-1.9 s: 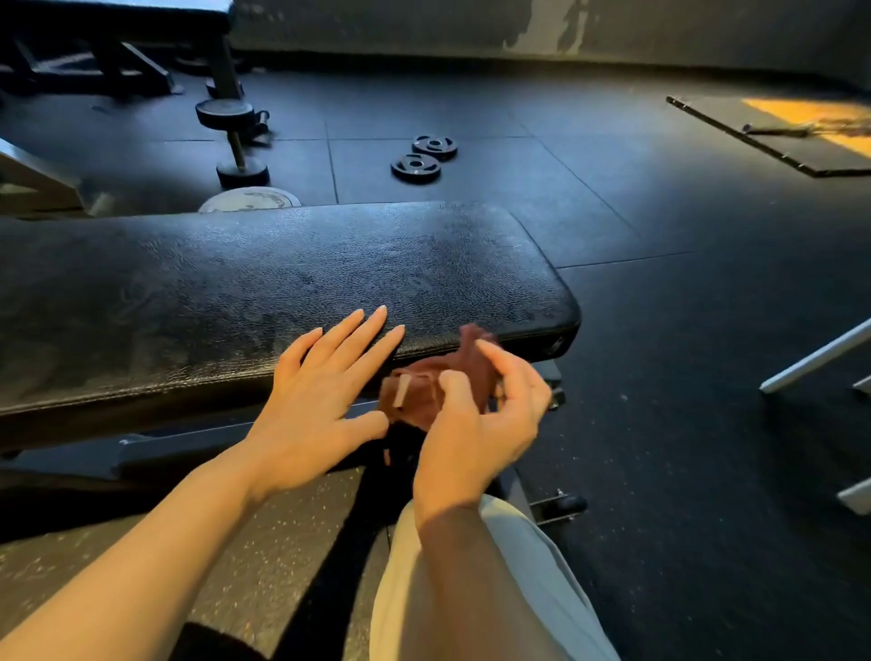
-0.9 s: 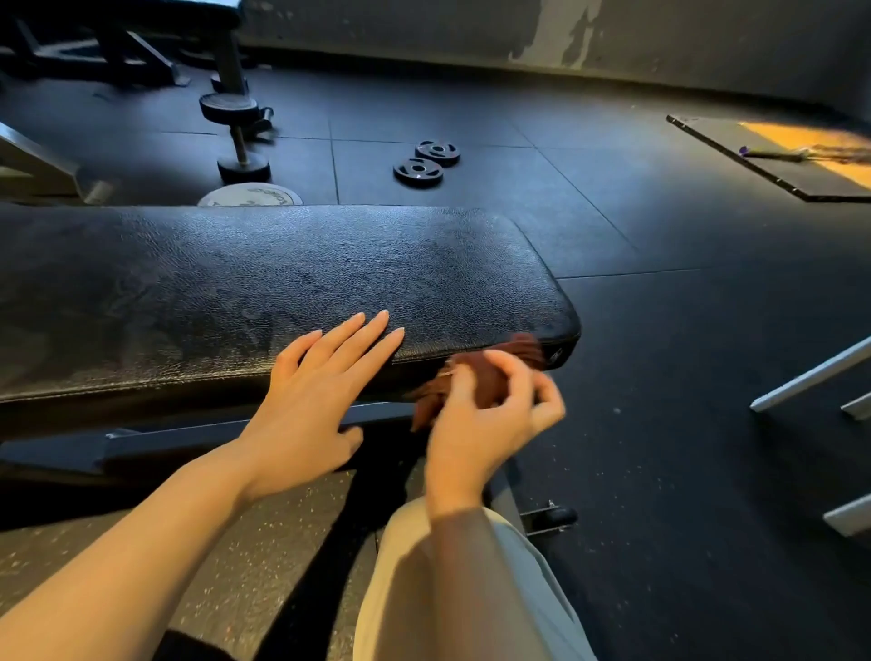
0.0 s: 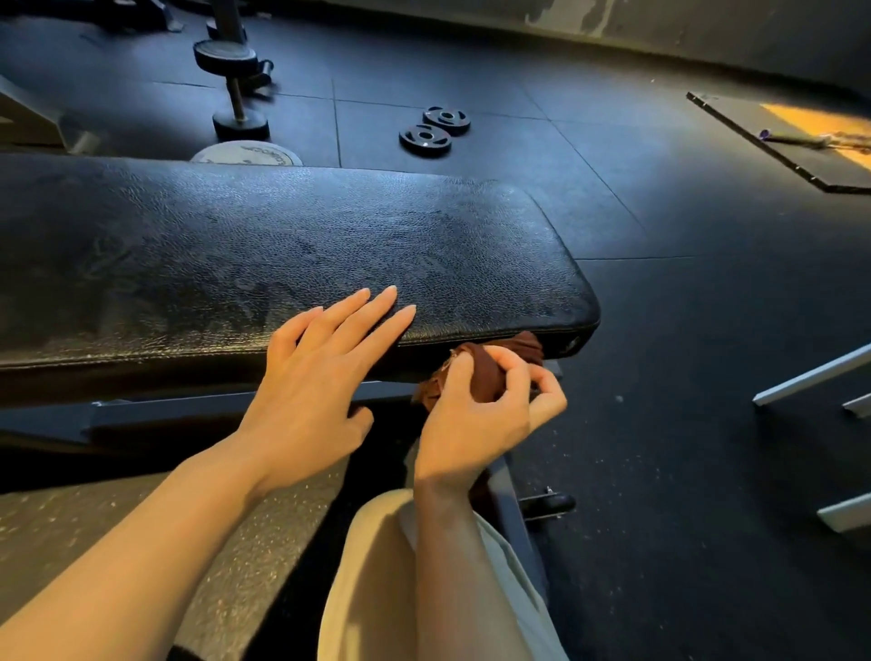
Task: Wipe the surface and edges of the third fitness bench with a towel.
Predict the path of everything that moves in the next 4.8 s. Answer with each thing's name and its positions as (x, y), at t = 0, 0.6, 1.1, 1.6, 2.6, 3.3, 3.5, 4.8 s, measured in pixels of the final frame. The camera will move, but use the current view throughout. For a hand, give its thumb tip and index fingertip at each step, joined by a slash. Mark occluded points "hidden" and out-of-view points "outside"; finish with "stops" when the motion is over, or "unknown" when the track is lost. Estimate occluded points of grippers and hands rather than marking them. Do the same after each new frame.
reddish-brown towel: (478, 371) (461, 375) (487, 374) (493, 372) (591, 348) (609, 351) (582, 351) (472, 345)
left hand: (354, 430)/(409, 310) (353, 428)/(409, 309) (357, 425)/(408, 312) (401, 359)/(441, 296) (504, 343)/(530, 304) (513, 340)/(530, 303) (510, 341)/(530, 302) (333, 347)/(340, 288)
right hand: (465, 352)/(475, 352) (446, 352)/(456, 351) (468, 353)/(481, 354) (475, 360)/(485, 358) (591, 337)/(603, 326) (611, 344)/(632, 330) (571, 352)/(589, 332) (434, 365)/(442, 339)

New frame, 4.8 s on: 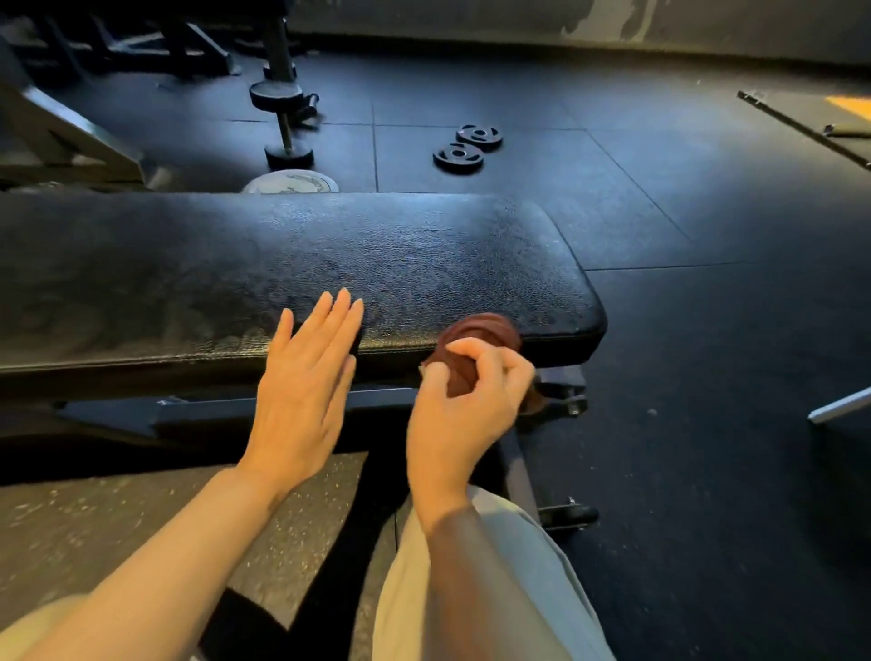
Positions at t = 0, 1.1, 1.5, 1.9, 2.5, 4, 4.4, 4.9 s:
reddish-brown towel: (474, 350) (226, 356) (62, 344) outside outside outside outside outside
left hand: (348, 352)/(356, 299) (191, 385)/(204, 326) (161, 363)/(176, 324) outside outside outside outside outside
right hand: (439, 369)/(446, 345) (323, 341)/(310, 326) (191, 364)/(186, 367) (188, 371)/(178, 368) outside outside outside outside

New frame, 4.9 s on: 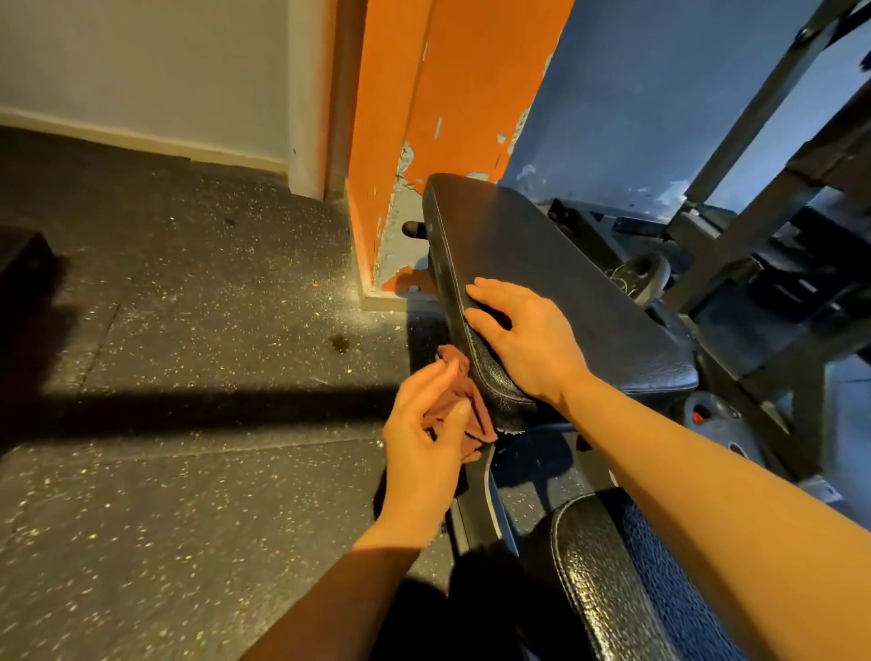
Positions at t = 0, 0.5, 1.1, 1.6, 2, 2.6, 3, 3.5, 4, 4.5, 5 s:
reddish-brown towel: (460, 405) (463, 408) (444, 352) (440, 362) (438, 354) (437, 337) (433, 330) (411, 316) (436, 343) (436, 332) (407, 325)
left hand: (459, 405)/(459, 359) (460, 402)/(464, 357) (448, 350)/(452, 316) (454, 354)/(444, 331) (452, 342)/(443, 300) (446, 333)/(447, 308) (439, 313)/(438, 300) (426, 303)/(392, 272) (452, 334)/(435, 294) (449, 306)/(429, 288) (410, 295)/(385, 285)
right hand: (470, 307)/(467, 282) (473, 304)/(468, 279) (487, 309)/(473, 302) (484, 306)/(469, 286) (478, 312)/(467, 281) (480, 257)/(471, 246) stops

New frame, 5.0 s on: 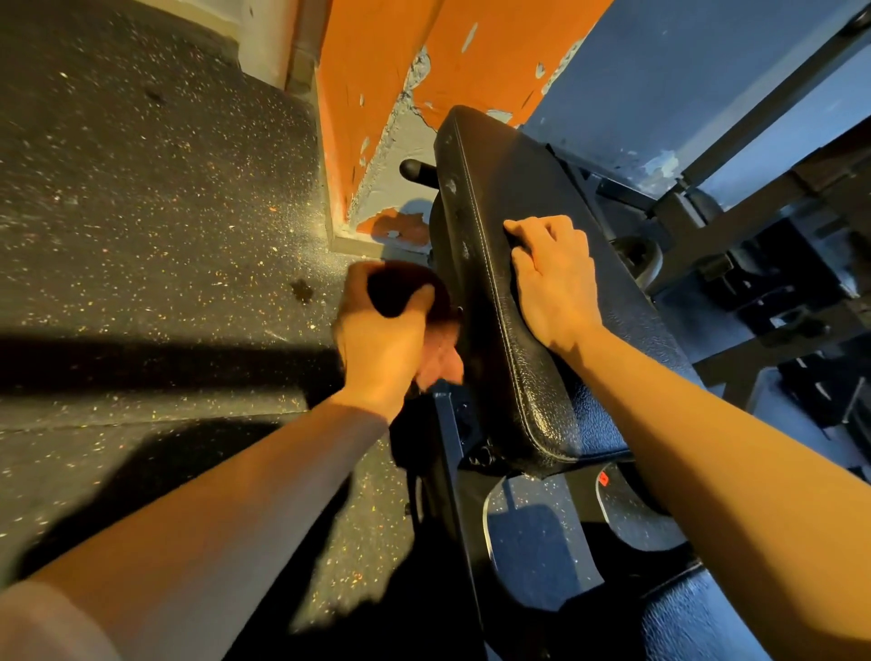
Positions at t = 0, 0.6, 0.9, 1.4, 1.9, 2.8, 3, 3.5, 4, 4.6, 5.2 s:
reddish-brown towel: (422, 324) (493, 383) (477, 320) (453, 281) (450, 235) (439, 223) (440, 264) (454, 240) (447, 261) (443, 296) (430, 214)
left hand: (430, 286)/(398, 267) (517, 351)/(492, 306) (515, 324)/(472, 267) (459, 276)/(445, 239) (477, 231)/(458, 219) (460, 210)/(444, 217) (453, 256)/(443, 263) (454, 245)/(448, 240) (464, 253)/(447, 246) (457, 279)/(441, 264) (438, 196)/(424, 191)
right hand: (519, 240)/(507, 223) (519, 243)/(507, 224) (520, 242)/(506, 222) (511, 229)/(508, 231) (507, 219)/(505, 216) (506, 220)/(501, 218) (505, 222)/(501, 218) (497, 222)/(501, 179) (493, 221)/(496, 185) (493, 194)/(493, 162) (486, 175)/(481, 143)

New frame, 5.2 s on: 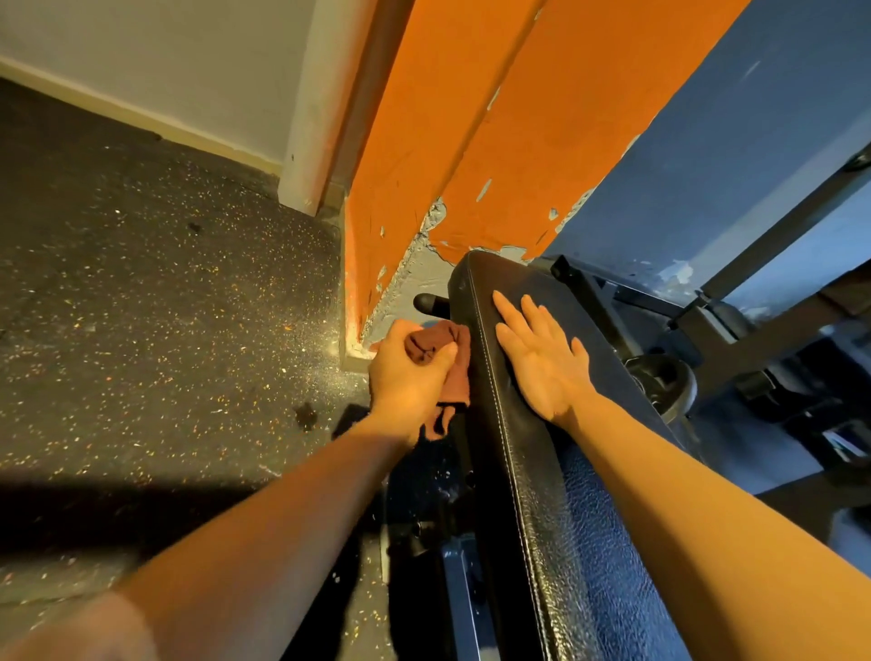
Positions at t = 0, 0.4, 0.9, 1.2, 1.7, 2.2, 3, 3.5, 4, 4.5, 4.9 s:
reddish-brown towel: (441, 365) (446, 340) (416, 373) (443, 321) (443, 339) (447, 328) (441, 327) (443, 311) (431, 238) (453, 270) (456, 287)
left hand: (450, 346)/(434, 341) (455, 324)/(440, 318) (422, 350)/(398, 337) (463, 328)/(466, 300) (462, 328)/(451, 303) (464, 323)/(458, 296) (458, 318)/(456, 294) (463, 301)/(456, 278) (441, 231)/(443, 229) (463, 271)/(463, 244) (466, 292)/(469, 265)

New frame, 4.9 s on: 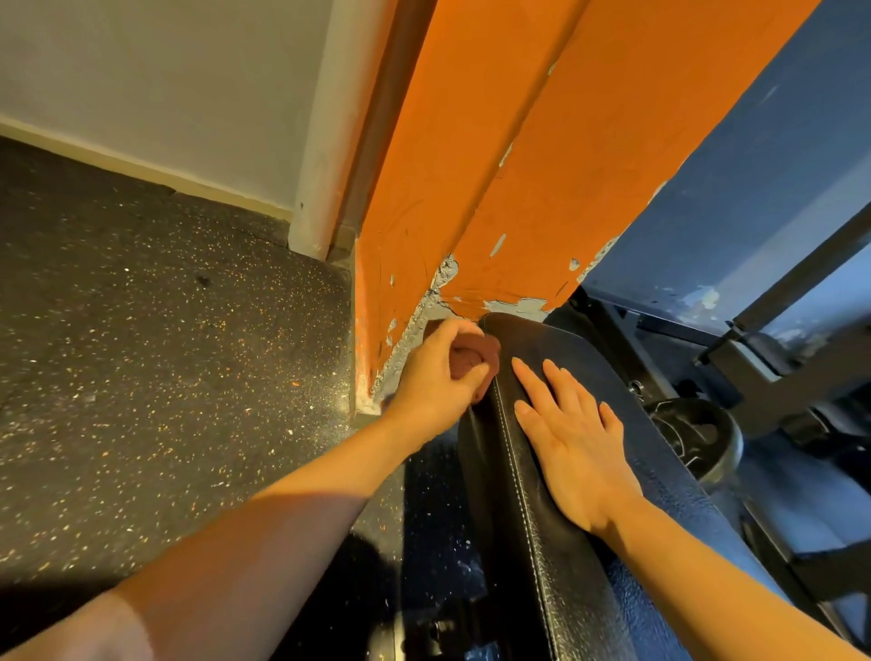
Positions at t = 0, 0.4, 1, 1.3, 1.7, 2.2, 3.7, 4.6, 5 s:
reddish-brown towel: (472, 360) (468, 414) (471, 379) (472, 352) (486, 462) (504, 541) (621, 428) (531, 345) (727, 570)
left hand: (483, 364)/(486, 335) (490, 432)/(480, 378) (483, 381)/(480, 346) (480, 355)/(481, 330) (495, 468)/(497, 436) (524, 560)/(518, 506) (544, 593)/(502, 475) (570, 615)/(520, 473) outside/(531, 597)
right hand: (525, 398)/(515, 355) (523, 400)/(513, 357) (522, 400)/(515, 356) (522, 400)/(516, 356) (523, 420)/(528, 378) (569, 548)/(566, 477) (607, 466)/(578, 419) (507, 371)/(491, 357) (688, 609)/(672, 515)

